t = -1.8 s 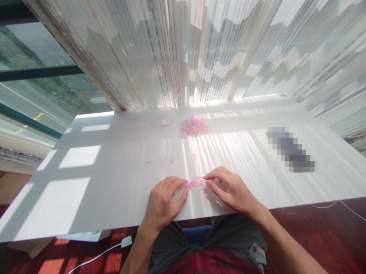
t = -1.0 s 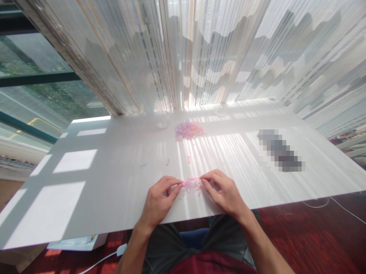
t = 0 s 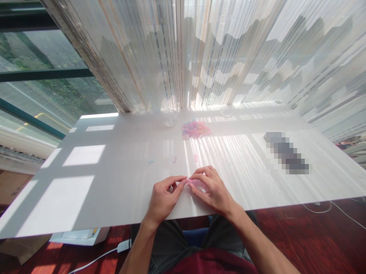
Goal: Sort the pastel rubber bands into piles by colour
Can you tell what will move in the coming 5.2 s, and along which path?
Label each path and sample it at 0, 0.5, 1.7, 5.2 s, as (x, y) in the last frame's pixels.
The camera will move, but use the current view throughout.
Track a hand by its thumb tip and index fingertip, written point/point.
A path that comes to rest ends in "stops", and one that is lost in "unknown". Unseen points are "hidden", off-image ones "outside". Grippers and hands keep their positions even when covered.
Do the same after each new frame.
pink rubber band: (189, 181) (190, 181) (192, 181) (197, 158)
right hand: (191, 184)/(189, 181) (195, 181)/(192, 181) (195, 182)/(194, 181) (204, 154)/(200, 149)

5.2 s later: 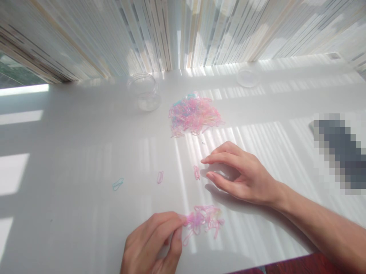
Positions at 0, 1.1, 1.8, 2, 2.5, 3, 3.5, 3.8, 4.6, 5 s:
pink rubber band: hidden hidden hidden hidden (224, 254) (232, 204) (214, 171) (215, 170) (202, 176) (201, 176)
left hand: (173, 226)/(182, 227) (182, 258)/(182, 249) (180, 251)/(184, 250) (193, 256)/(197, 255) (212, 263)/(219, 262) (188, 245)/(192, 240) (172, 238)/(177, 239) (170, 238)/(176, 241) (175, 234)/(182, 231) (190, 201)/(200, 179)
right hand: (210, 173)/(202, 165) (232, 231)/(226, 228) (236, 232)/(229, 228) (232, 244)/(227, 235) (235, 256)/(230, 258) (245, 208)/(240, 211) (225, 179)/(223, 175) (226, 173)/(224, 177) (212, 176)/(211, 182) (210, 177)/(208, 180)

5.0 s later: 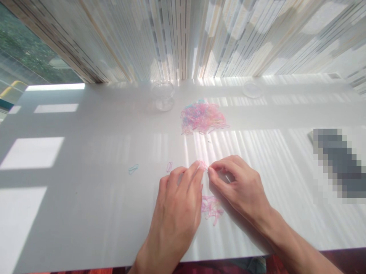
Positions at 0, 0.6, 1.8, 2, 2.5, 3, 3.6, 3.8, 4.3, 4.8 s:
purple rubber band: hidden hidden hidden hidden hidden hidden (187, 208) (186, 209) (164, 171) (168, 167)
left hand: (195, 187)/(205, 170) (197, 186)/(208, 172) (186, 225)/(193, 214) (190, 220)/(197, 212) (192, 222)/(197, 216) (191, 220)/(197, 215) (184, 223)/(184, 219) (180, 225)/(183, 221) (160, 180)/(161, 177) (165, 175)/(166, 172)
right hand: (214, 169)/(212, 172) (216, 169)/(211, 170) (231, 203)/(220, 200) (233, 220)/(221, 217) (234, 219)/(223, 216) (235, 218)/(224, 216) (235, 218)/(224, 217) (235, 218)/(224, 217) (233, 218)/(225, 216) (234, 217)/(226, 214)

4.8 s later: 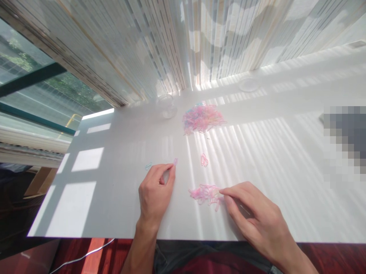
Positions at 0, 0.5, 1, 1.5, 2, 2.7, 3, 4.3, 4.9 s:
purple rubber band: hidden hidden hidden hidden (214, 207) (211, 208) (204, 201) (175, 165) (177, 163)
left hand: (172, 168)/(173, 166) (193, 201)/(199, 195) (194, 203)/(199, 202) (200, 209)/(202, 203) (206, 213)/(212, 213) (204, 213)/(208, 209) (194, 204)/(199, 202) (174, 171)/(172, 169) (173, 173)/(174, 164)
right hand: (229, 199)/(221, 196) (230, 196)/(223, 193) (225, 199)/(222, 203) (225, 208)/(223, 209) (222, 210)/(218, 212) (219, 217)/(215, 213) (221, 215)/(215, 208) (226, 208)/(218, 209) (225, 206)/(218, 209)

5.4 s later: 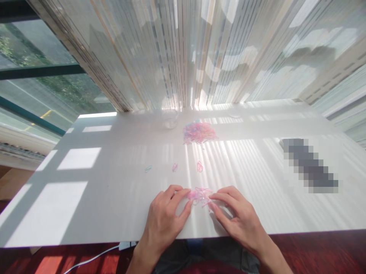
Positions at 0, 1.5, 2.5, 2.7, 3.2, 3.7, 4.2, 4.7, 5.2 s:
pink rubber band: hidden (213, 202) (199, 166) (200, 166) (200, 167) (199, 166) hidden hidden hidden
left hand: (188, 200)/(190, 192) (207, 204)/(208, 205) (180, 196)/(183, 196) (180, 195)/(183, 194) (182, 195)/(184, 195) (182, 196)/(184, 195) (195, 206)/(199, 199) (200, 205)/(203, 198) (201, 199)/(203, 198)
right hand: (214, 204)/(210, 199) (218, 208)/(214, 203) (205, 168)/(203, 169) (206, 170)/(204, 170) (206, 169)/(205, 171) (210, 174)/(207, 173) (212, 211)/(211, 205) (217, 204)/(215, 207) (218, 206)/(216, 209)

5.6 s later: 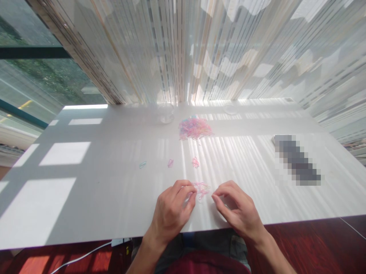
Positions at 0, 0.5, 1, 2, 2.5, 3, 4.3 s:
pink rubber band: (210, 196) (202, 170) (197, 163) (197, 162) hidden hidden hidden
pink rubber band: hidden hidden hidden (195, 184) (203, 165) (197, 162) (198, 162)
left hand: (192, 193)/(196, 193) (183, 190)/(186, 190) (184, 187)/(187, 188) (188, 190)/(189, 185) (187, 189)/(188, 185) (187, 189)/(189, 187) (192, 191)/(195, 181)
right hand: (216, 196)/(215, 199) (206, 170)/(206, 172) (203, 163)/(200, 165) (202, 188)/(198, 187) (209, 166)/(208, 167) (202, 163)/(202, 165) (216, 190)/(210, 187)

